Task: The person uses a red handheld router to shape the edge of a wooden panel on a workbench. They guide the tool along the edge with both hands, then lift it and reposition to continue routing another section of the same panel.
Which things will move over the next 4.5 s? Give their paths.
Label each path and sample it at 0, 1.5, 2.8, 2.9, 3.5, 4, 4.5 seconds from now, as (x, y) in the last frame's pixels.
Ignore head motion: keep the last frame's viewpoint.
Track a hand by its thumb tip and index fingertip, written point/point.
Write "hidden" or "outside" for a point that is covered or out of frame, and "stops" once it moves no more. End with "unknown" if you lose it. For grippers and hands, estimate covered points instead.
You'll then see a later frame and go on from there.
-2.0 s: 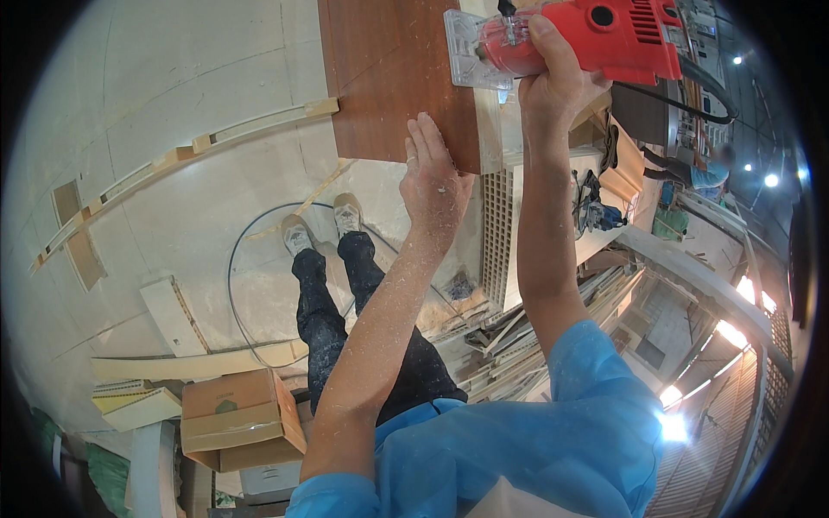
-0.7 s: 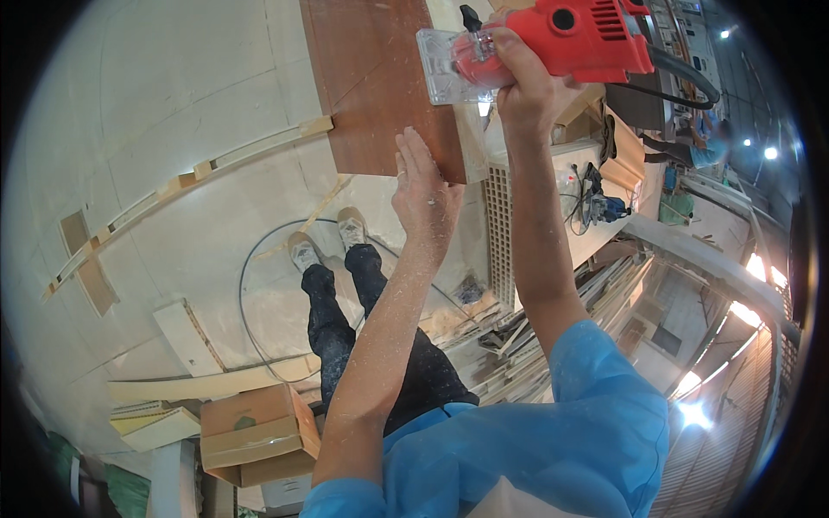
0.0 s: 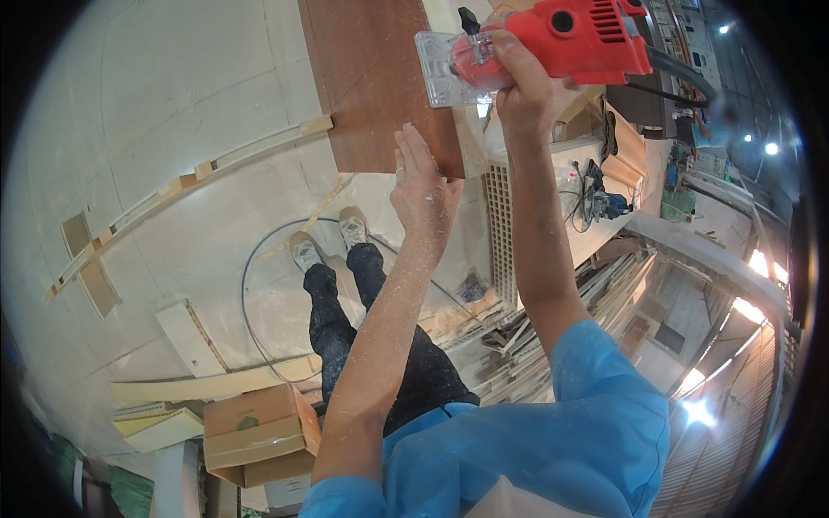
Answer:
right hand: (501, 38)/(512, 29) (496, 42)/(527, 21) (496, 43)/(527, 23) stops

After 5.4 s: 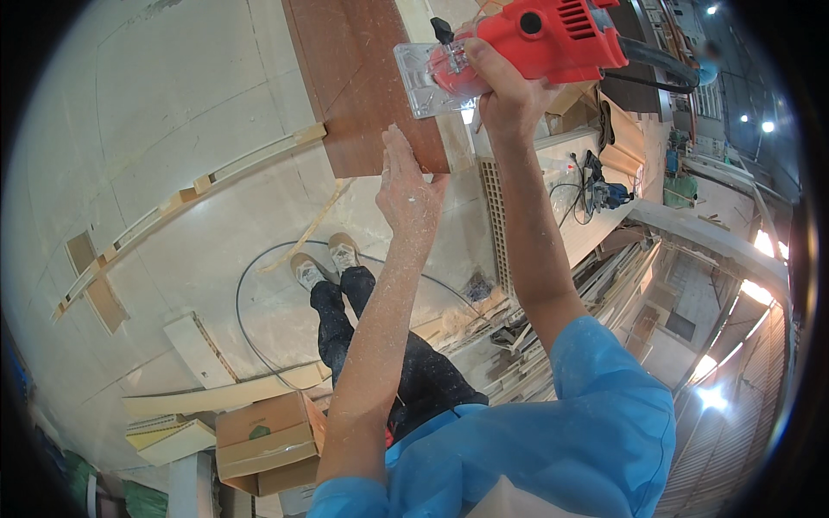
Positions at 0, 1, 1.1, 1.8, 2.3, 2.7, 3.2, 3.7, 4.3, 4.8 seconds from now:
red handheld router: (512, 51) (616, 51) (650, 70) (652, 270) (645, 265) (641, 263) (640, 266) (641, 244) (633, 198) (649, 213)
left hand: (444, 172)/(392, 131) (416, 198)/(375, 162) (397, 214)/(361, 180) (390, 76)/(393, 53) (379, 71)/(368, 63) (339, 227)/(330, 207) (336, 70)/(295, 30) (293, 68)/(254, 52) (384, 129)/(369, 66) (388, 247)/(393, 212)
right hand: (472, 47)/(508, 18) (580, 37)/(599, 28) (607, 49)/(618, 37) (649, 261)/(657, 243) (640, 259)/(644, 241) (635, 257)/(637, 242) (635, 260)/(636, 245) (636, 239)/(639, 223) (621, 198)/(636, 176) (640, 209)/(646, 184)

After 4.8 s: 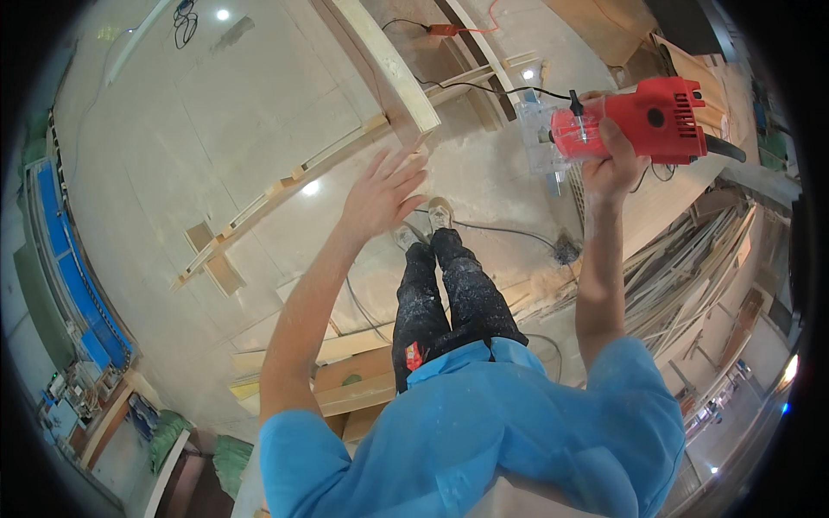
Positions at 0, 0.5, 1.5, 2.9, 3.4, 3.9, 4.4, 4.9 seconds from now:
red handheld router: (618, 126) (606, 144) (423, 24) (406, 33) (402, 36) (406, 41) stops
left hand: (418, 197)/(419, 171) (395, 269)/(385, 255) (446, 134)/(398, 117) (443, 139)/(397, 119) (445, 137)/(402, 116) (446, 130)/(403, 109) (440, 136)/(406, 111) (439, 135)/(406, 109)
right hand: (602, 122)/(607, 97) (587, 140)/(597, 115) (399, 20)/outside (378, 36)/(394, 3) (374, 43)/(391, 6) (379, 46)/(396, 12) (381, 47)/(396, 15) (386, 47)/(400, 19)

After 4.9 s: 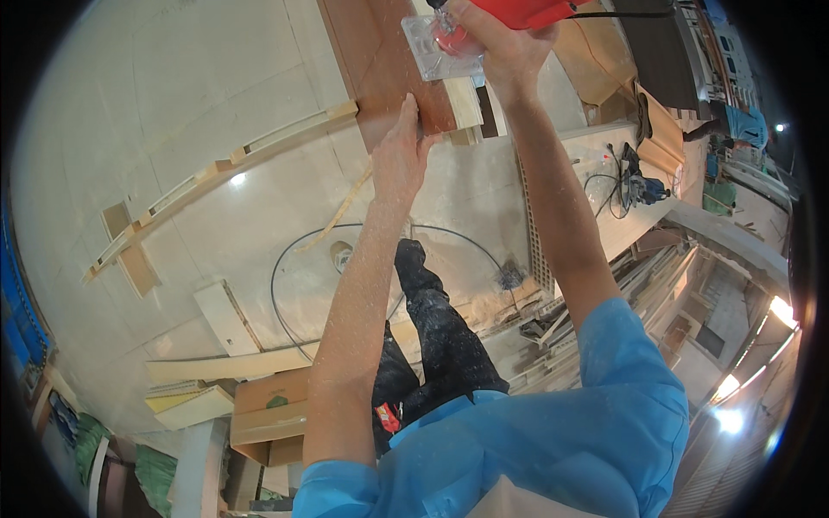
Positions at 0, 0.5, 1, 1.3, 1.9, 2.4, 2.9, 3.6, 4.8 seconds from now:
red handheld router: (492, 16) (503, 13) (503, 11) (503, 15) (506, 16) (510, 16) (509, 15) (508, 11) (508, 18)

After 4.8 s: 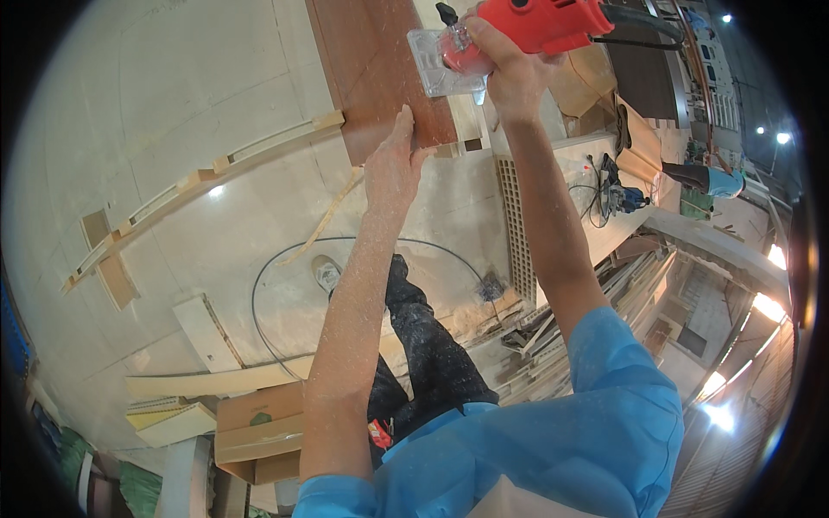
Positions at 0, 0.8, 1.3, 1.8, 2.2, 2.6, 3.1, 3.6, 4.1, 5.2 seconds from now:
right hand: (471, 23)/(491, 13) (474, 27)/(500, 14) (475, 27)/(498, 13) (476, 28)/(499, 15) (478, 30)/(502, 13) (480, 33)/(500, 22) (481, 35)/(515, 10) (481, 39)/(511, 12) stops

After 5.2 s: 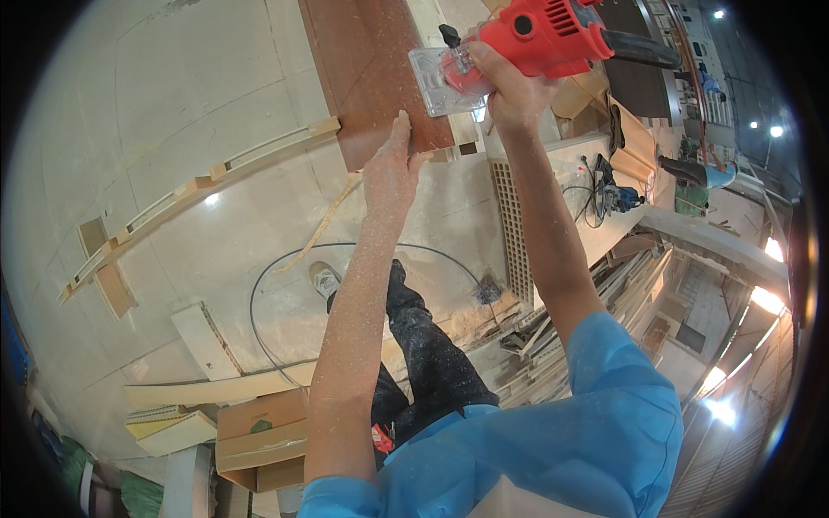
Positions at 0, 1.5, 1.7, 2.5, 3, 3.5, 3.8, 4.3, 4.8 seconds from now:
right hand: (477, 49)/(505, 21) (480, 52)/(505, 26) (480, 53)/(506, 26) (477, 54)/(501, 33) (473, 59)/(506, 35) stops

